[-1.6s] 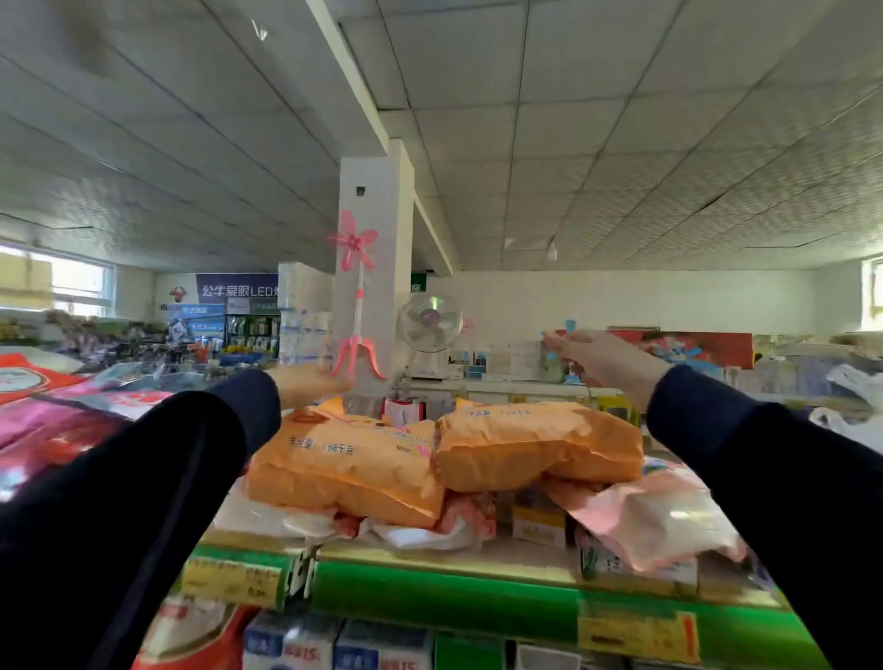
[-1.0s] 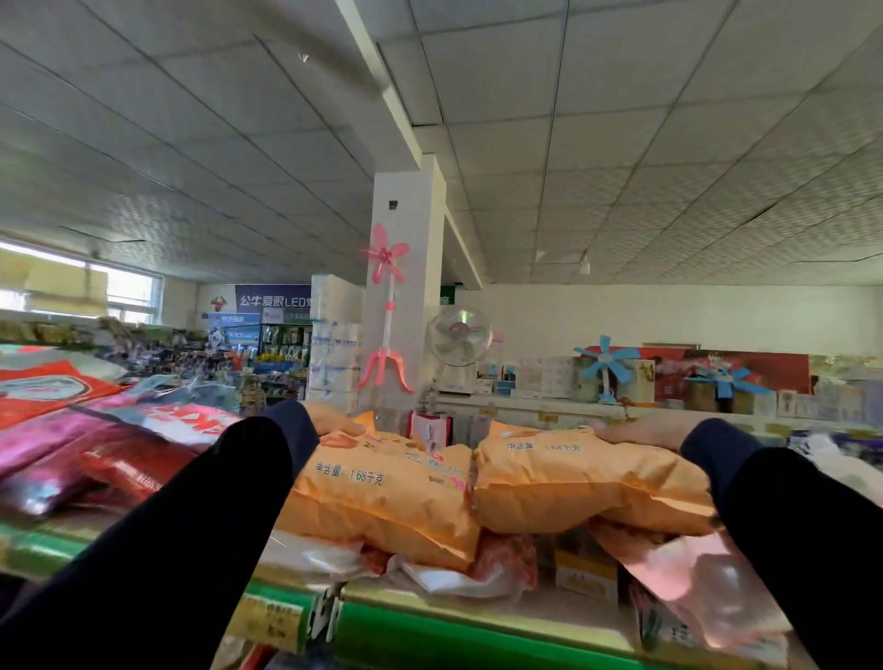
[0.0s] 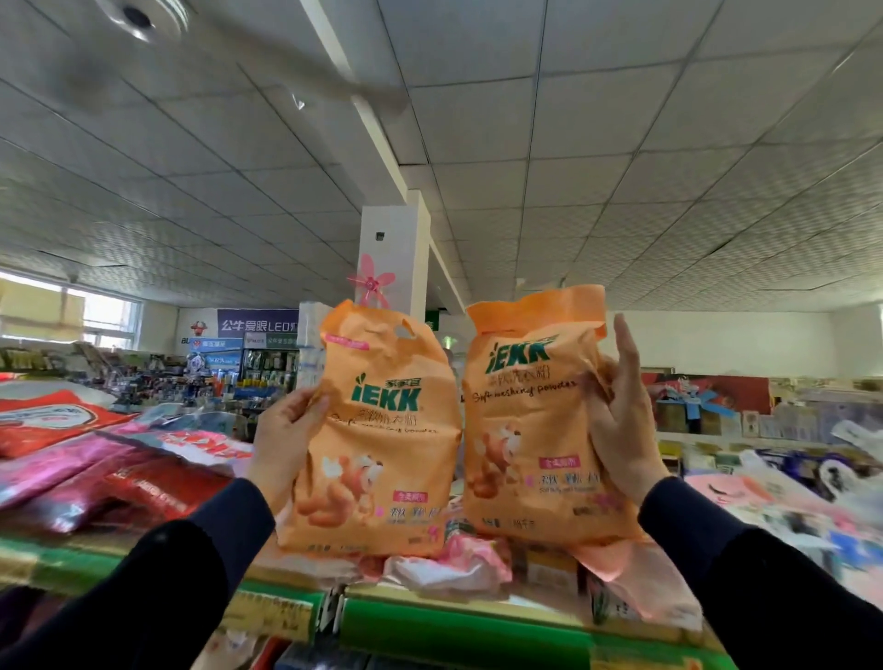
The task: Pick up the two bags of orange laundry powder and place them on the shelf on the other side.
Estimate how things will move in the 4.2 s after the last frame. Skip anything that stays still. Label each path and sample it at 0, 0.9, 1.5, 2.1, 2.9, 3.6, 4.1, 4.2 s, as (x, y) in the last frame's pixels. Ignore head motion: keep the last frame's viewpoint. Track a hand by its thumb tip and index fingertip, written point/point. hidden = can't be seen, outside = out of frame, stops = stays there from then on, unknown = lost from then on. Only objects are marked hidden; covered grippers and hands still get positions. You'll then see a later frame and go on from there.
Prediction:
orange laundry powder bag with handle hole: (375, 431) (379, 431) (293, 397) hidden hidden hidden hidden hidden
left hand: (328, 403)/(332, 392) (348, 426)/(342, 445) (208, 388)/(201, 420) unknown
right hand: (578, 373)/(621, 315) (553, 399)/(563, 422) (548, 370)/(540, 381) outside unknown

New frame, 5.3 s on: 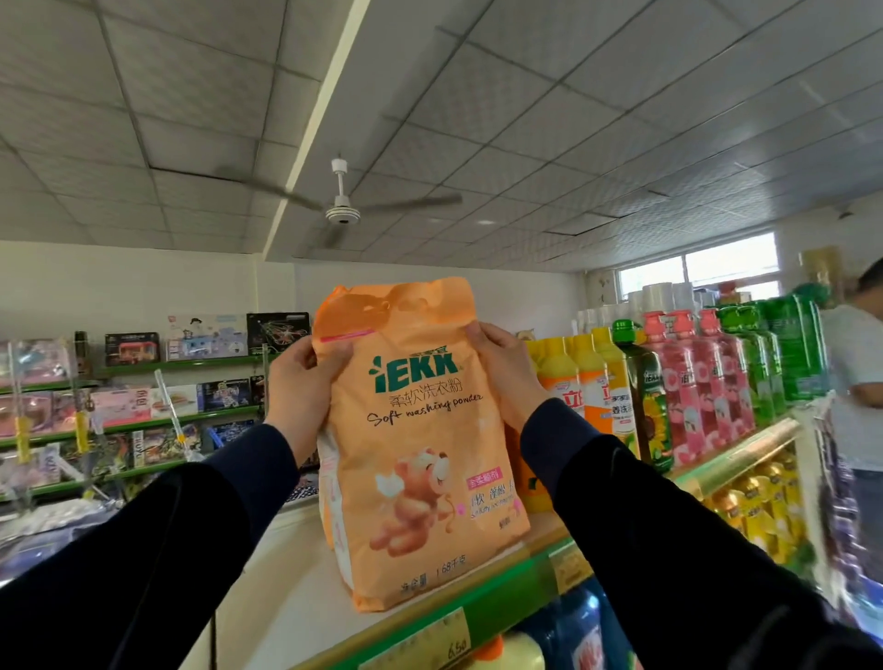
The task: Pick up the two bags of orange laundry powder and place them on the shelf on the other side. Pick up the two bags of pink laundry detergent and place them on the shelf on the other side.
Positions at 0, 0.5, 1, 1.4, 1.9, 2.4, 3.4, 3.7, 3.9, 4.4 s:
left hand: (349, 345)/(349, 343) (396, 501)/(340, 400) (431, 533)/(348, 402) (411, 495)/(308, 409) (409, 477)/(334, 400) (441, 470)/(371, 377) unknown
right hand: (466, 329)/(456, 329) (482, 394)/(482, 384) (489, 403)/(483, 398) (502, 405)/(487, 404) (493, 412)/(489, 401) (534, 445)/(570, 389) unknown

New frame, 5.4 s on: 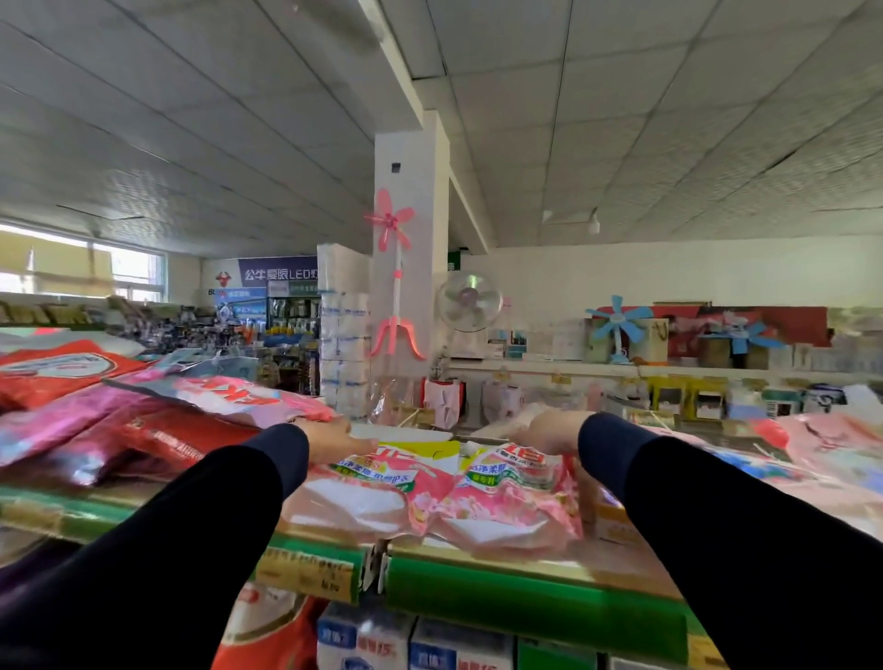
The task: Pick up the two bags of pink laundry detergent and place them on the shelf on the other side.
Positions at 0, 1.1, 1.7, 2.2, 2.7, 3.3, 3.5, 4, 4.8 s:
pink and yellow detergent pouch: (370, 486) (370, 482) (363, 410) (338, 407) (330, 407) (316, 391) (255, 371) hidden hidden
pink and yellow detergent pouch: (506, 493) (505, 480) (497, 386) (488, 396) (474, 416) (468, 384) (441, 385) outside hidden
left hand: (382, 437)/(348, 420) (362, 441)/(351, 439) (358, 358)/(331, 338) (331, 313)/(329, 320) (318, 374)/(317, 379) (288, 353)/(298, 366) (216, 330)/(233, 346) unknown
right hand: (508, 427)/(527, 435) (530, 398)/(528, 377) (537, 293)/(529, 289) (522, 293)/(517, 309) (518, 346)/(503, 368) (492, 350)/(479, 371) (460, 342)/(439, 360) (85, 490)/(20, 534) unknown

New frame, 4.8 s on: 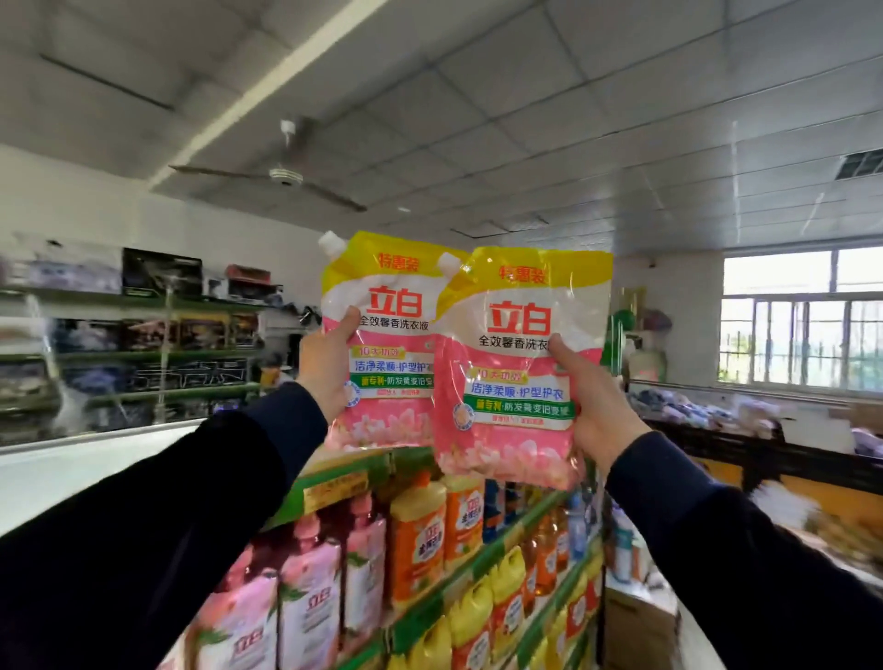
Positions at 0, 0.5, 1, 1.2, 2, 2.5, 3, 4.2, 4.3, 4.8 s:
pink and yellow detergent pouch: (386, 343) (280, 330) (279, 360) (281, 354) (285, 377) stops
pink and yellow detergent pouch: (515, 367) (373, 336) (324, 365) (322, 365) (321, 366) (323, 365) (325, 364) (322, 363) (322, 364) (316, 356)
left hand: (361, 311)/(369, 325) (268, 304)/(272, 326) (269, 327)/(293, 341) (263, 306)/(278, 327) (272, 326)/(276, 344) (299, 328)/(268, 317) (306, 334)/(252, 312) (297, 324)/(279, 319) (296, 323)/(273, 318) (299, 324)/(256, 286)
right hand: (546, 340)/(530, 354) (395, 315)/(391, 323) (337, 350)/(334, 357) (344, 338)/(342, 343) (352, 337)/(340, 349) (351, 333)/(350, 341) (348, 335)/(357, 340) (350, 334)/(353, 337) (352, 333)/(356, 335) (361, 328)/(375, 327)

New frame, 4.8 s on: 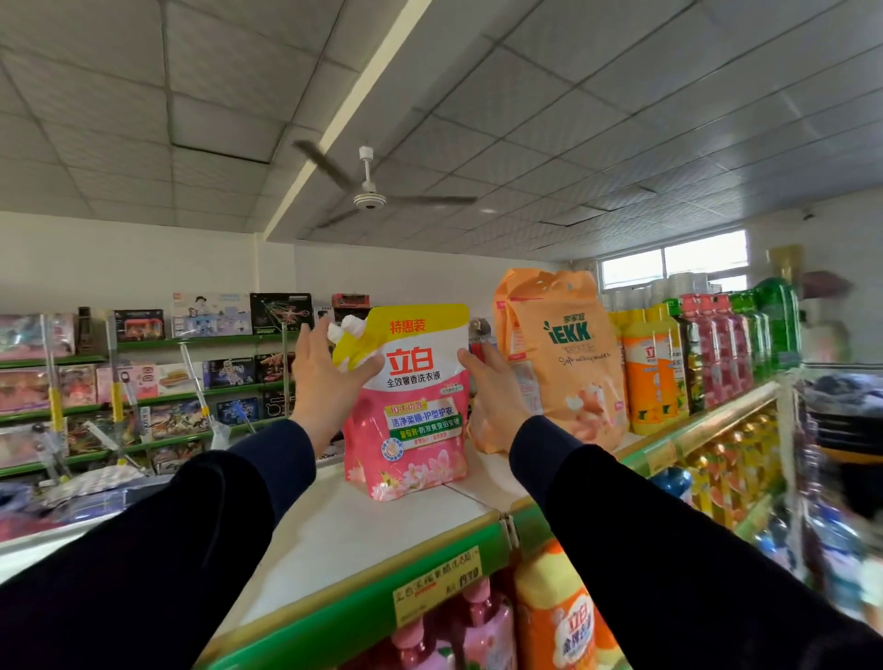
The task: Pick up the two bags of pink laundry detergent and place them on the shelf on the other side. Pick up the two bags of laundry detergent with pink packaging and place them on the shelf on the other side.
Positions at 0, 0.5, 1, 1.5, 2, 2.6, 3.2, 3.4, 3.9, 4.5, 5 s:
left hand: (378, 355)/(326, 314) (533, 402)/(508, 334) outside unknown
right hand: (455, 350)/(473, 344) (582, 411)/(612, 345) unknown

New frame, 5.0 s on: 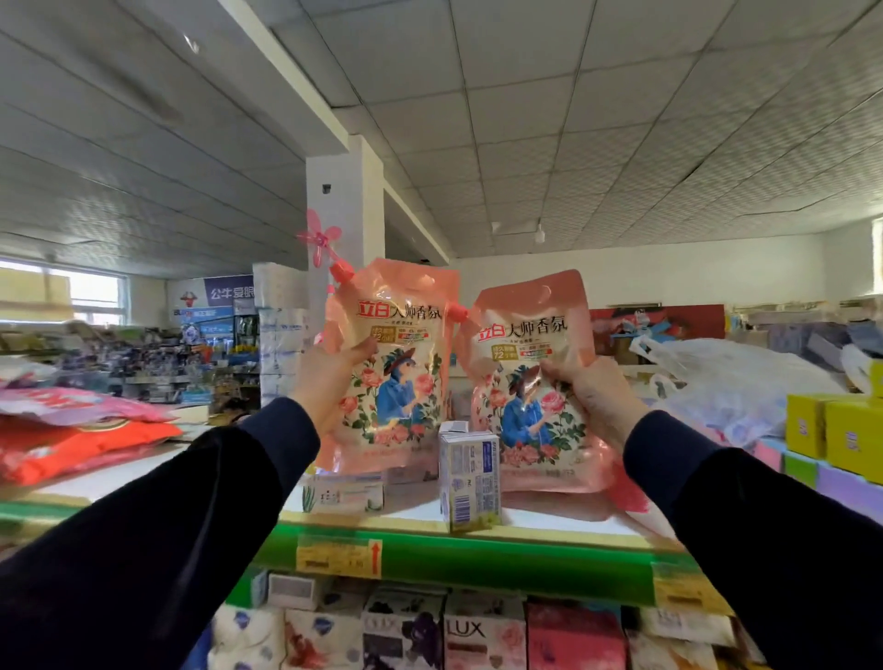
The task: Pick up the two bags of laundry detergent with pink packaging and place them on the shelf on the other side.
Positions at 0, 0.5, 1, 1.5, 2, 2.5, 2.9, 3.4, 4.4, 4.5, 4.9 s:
pale pink floral detergent pouch: (386, 370) (227, 318) hidden hidden hidden hidden hidden hidden hidden hidden hidden
pale pink floral detergent pouch: (535, 384) (439, 294) outside hidden hidden hidden hidden hidden hidden hidden hidden
left hand: (381, 336)/(358, 326) (212, 291)/(200, 290) unknown
right hand: (540, 363)/(545, 374) (441, 270)/(443, 286) outside unknown

